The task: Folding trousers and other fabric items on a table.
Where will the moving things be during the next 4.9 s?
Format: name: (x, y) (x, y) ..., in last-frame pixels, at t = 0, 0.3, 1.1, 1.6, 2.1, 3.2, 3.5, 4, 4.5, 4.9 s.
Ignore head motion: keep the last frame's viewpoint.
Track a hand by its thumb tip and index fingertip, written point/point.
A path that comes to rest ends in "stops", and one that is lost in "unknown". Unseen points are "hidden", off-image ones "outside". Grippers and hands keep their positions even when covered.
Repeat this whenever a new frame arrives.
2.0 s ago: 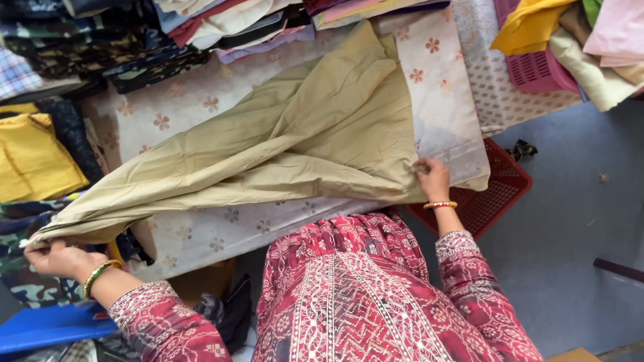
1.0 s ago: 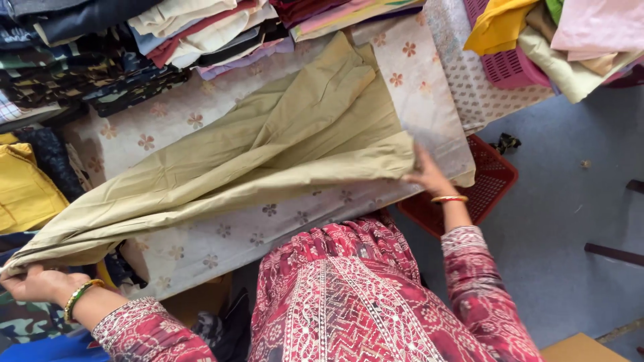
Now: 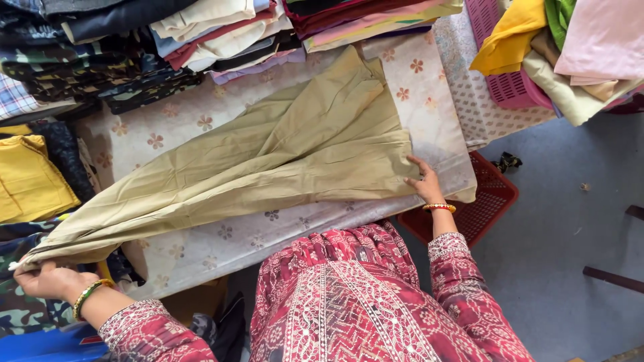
khaki drawstring garment: (262, 164) (262, 163) (257, 159) (250, 171) (242, 172) (227, 162) (227, 161) (227, 166) (222, 163) (229, 165)
left hand: (46, 254)/(27, 255) (45, 253)/(28, 255) (44, 254)/(24, 258) (60, 278)/(40, 284) (76, 296)/(55, 303) (79, 303)/(63, 308) (79, 304)/(63, 308) (80, 305)/(64, 308) (84, 305)/(70, 308) (82, 299)/(69, 302)
right hand: (405, 179)/(407, 155) (407, 179)/(411, 152) (443, 150)/(448, 147) (399, 110)/(397, 107) (363, 100)/(349, 95) (332, 76)/(320, 71) (323, 76)/(322, 67) (321, 50)/(320, 47) (337, 77)/(339, 79) (361, 149)/(362, 147)

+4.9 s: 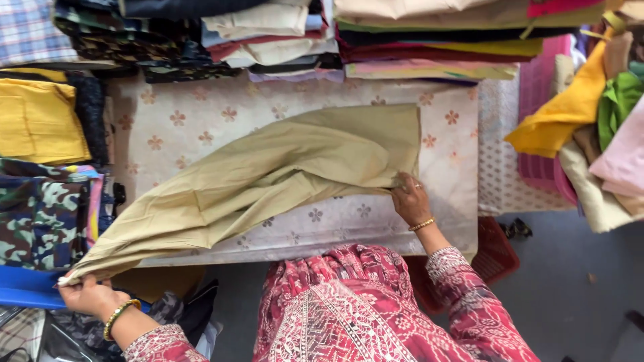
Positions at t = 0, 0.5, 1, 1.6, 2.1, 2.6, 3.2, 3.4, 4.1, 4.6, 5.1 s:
khaki drawstring garment: (262, 176) (269, 180) (264, 180) (266, 181) (270, 181) (266, 178) (265, 176) (269, 179) (299, 197) (318, 192) (327, 203)
left hand: (86, 269)/(73, 270) (86, 260)/(72, 259) (89, 257)/(73, 259) (91, 258)/(75, 256) (86, 256)/(69, 257) (81, 252)/(64, 253) (80, 246)/(61, 245) (72, 241)/(53, 241) (34, 201)/(32, 211) (70, 191)/(68, 193) outside
right hand: (393, 193)/(394, 192) (406, 187)/(415, 181) (409, 185)/(415, 176) (405, 182)/(411, 171) (469, 105)/(469, 105) (413, 180)/(408, 180) (413, 178)/(412, 174) (455, 161)/(457, 158) (589, 161)/(585, 156) (589, 169)/(588, 166) outside

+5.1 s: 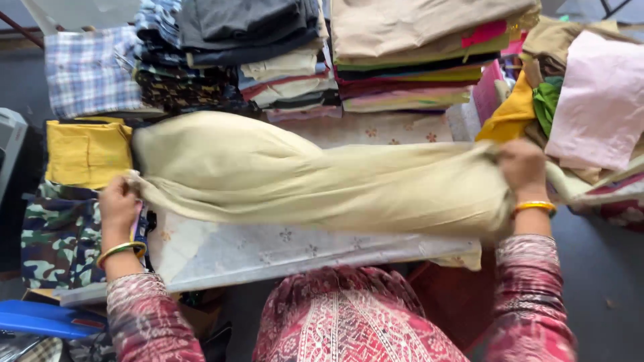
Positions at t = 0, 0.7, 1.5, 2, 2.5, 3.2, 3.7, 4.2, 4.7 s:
khaki drawstring garment: (322, 181) (328, 171) (299, 104) (329, 200) (332, 200) (331, 190) (322, 154) (331, 168) (312, 181)
left hand: (73, 182)/(78, 179) (109, 175)/(107, 170) (92, 134)/(85, 129) (168, 249)/(167, 243) (199, 247)/(173, 243) (171, 231)/(179, 234) (134, 156)/(140, 152) (139, 166)/(152, 158) (182, 206)/(168, 196)
right hand: (556, 142)/(555, 138) (549, 151)/(545, 149) (576, 117)/(570, 112) (468, 227)/(467, 221) (467, 205)/(473, 203) (498, 155)/(490, 149) (507, 78)/(497, 70) (458, 29)/(472, 6) (460, 170)/(467, 150)

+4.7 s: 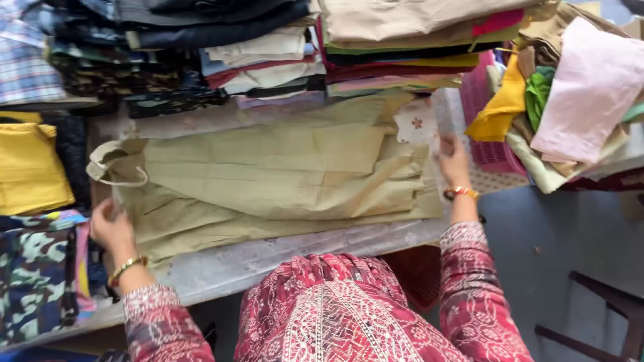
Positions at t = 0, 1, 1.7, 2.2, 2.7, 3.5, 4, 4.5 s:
khaki drawstring garment: (282, 176) (288, 172) (290, 177) (305, 191) (312, 192) (288, 218) (258, 228) (259, 229)
left hand: (126, 212)/(106, 202) (149, 226)/(151, 228) (25, 240)/(36, 219) (137, 262)/(123, 240) (153, 265)/(137, 261) (101, 263)/(103, 255) (42, 300)/(50, 295) (52, 295)/(56, 292)
right hand: (436, 159)/(444, 138) (429, 193)/(424, 195) unknown

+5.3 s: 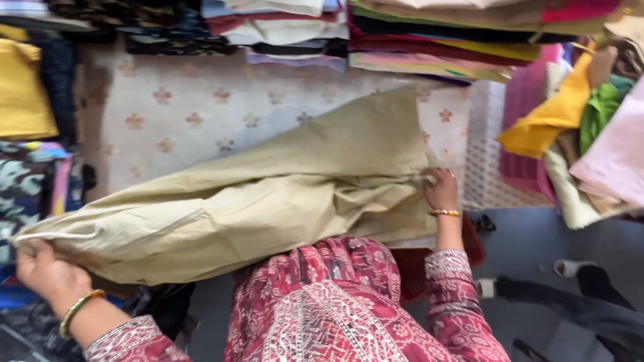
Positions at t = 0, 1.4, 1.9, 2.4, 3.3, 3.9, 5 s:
khaki drawstring garment: (262, 206) (292, 187) (322, 178) (301, 179) (288, 198) (297, 200) (310, 194)
left hand: (34, 237)/(39, 232) (53, 213)/(52, 207) (61, 200)/(66, 193) (69, 176)/(66, 170) (55, 193)/(58, 190) (73, 182)/(72, 178) (149, 192)/(140, 195)
right hand: (427, 181)/(423, 175) (427, 129)/(433, 125) unknown

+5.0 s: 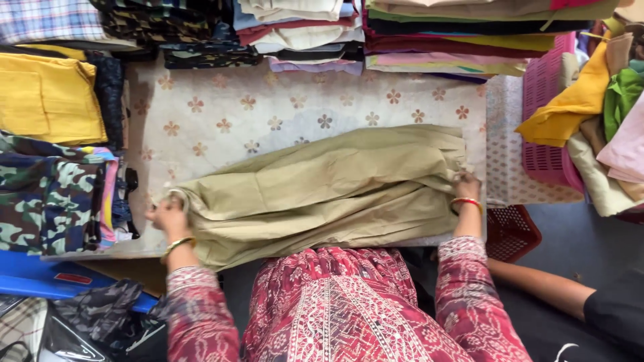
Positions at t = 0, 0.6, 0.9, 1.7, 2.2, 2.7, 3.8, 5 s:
khaki drawstring garment: (322, 196) (317, 64) (336, 153) (345, 164) (342, 85) (325, 162) (366, 174) (356, 177)
left hand: (171, 196)/(163, 199) outside/(4, 55) (82, 180)/(90, 176) (219, 157)/(209, 151) (82, 72)/(85, 70) (72, 203)/(75, 202) (266, 188)/(265, 189) (242, 188)/(236, 165)
right hand: (455, 176)/(455, 171) (605, 128)/(610, 123) (580, 203)/(590, 194) (449, 179)/(456, 181) (564, 143)/(576, 140) (590, 239)/(592, 233) (277, 203)/(272, 181) (231, 191)/(229, 168)

